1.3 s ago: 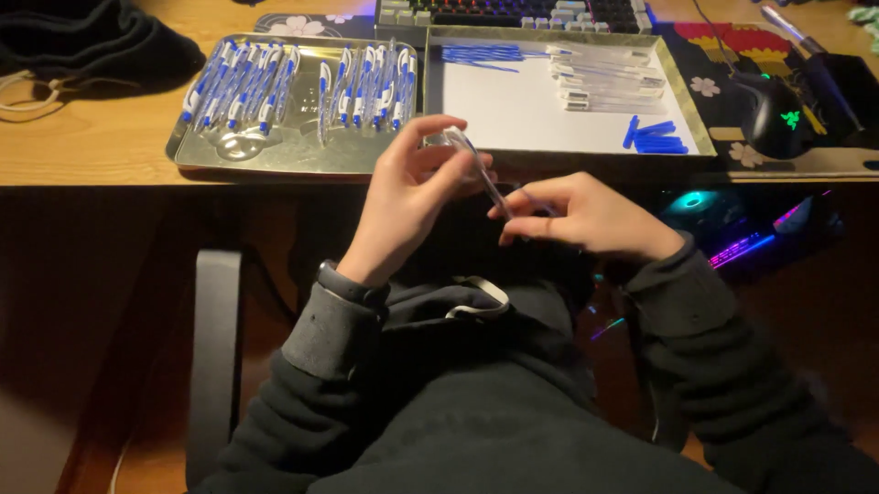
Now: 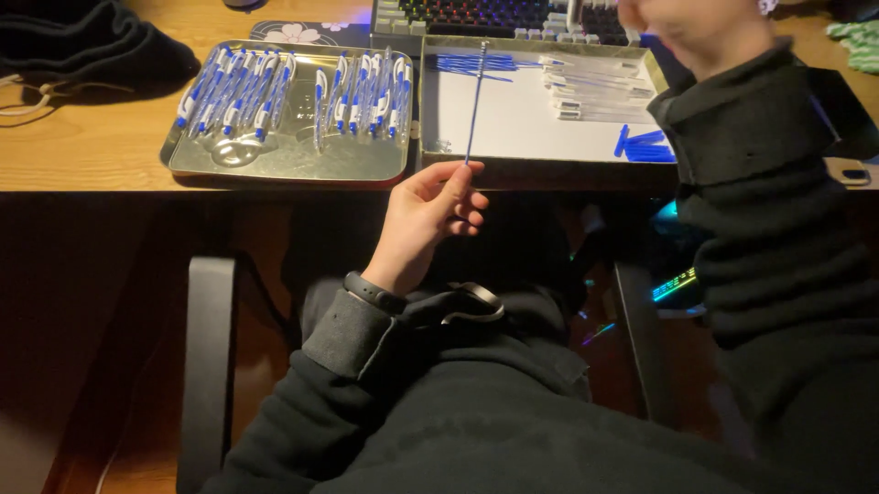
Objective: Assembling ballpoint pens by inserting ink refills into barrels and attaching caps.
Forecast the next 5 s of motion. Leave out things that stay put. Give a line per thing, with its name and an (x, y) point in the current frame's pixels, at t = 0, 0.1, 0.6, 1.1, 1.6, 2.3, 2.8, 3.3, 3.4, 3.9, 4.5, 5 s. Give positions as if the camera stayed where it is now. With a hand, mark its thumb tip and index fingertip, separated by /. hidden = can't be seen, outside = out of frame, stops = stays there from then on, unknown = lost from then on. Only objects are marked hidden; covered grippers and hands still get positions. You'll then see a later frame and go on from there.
clear pen barrel with white clip: (574, 14) (575, 27) (577, 67) stops
blue ink refill: (475, 106) (479, 107) (492, 111) (489, 112) (480, 97) (470, 95) (438, 79) (429, 79) (426, 79) (405, 63) (470, 97) (452, 78)
blue ink refill: hidden hidden (580, 60) (567, 52) (546, 40) (542, 28) (467, 105) (453, 109) (455, 109) (440, 61) (470, 75) hidden
small metal spring: (482, 59) (488, 60) (506, 65) (503, 66) (494, 42) hidden hidden hidden hidden hidden hidden hidden
left hand: (468, 169)/(481, 169) (469, 170)/(483, 171) (474, 174)/(488, 176) (473, 175)/(486, 175) (467, 165)/(481, 166) (456, 163)/(469, 163) (436, 150)/(446, 149) (429, 148)/(442, 149) (430, 149)/(441, 149) (433, 148)/(451, 142) (431, 154)/(457, 163) (429, 153)/(455, 162)

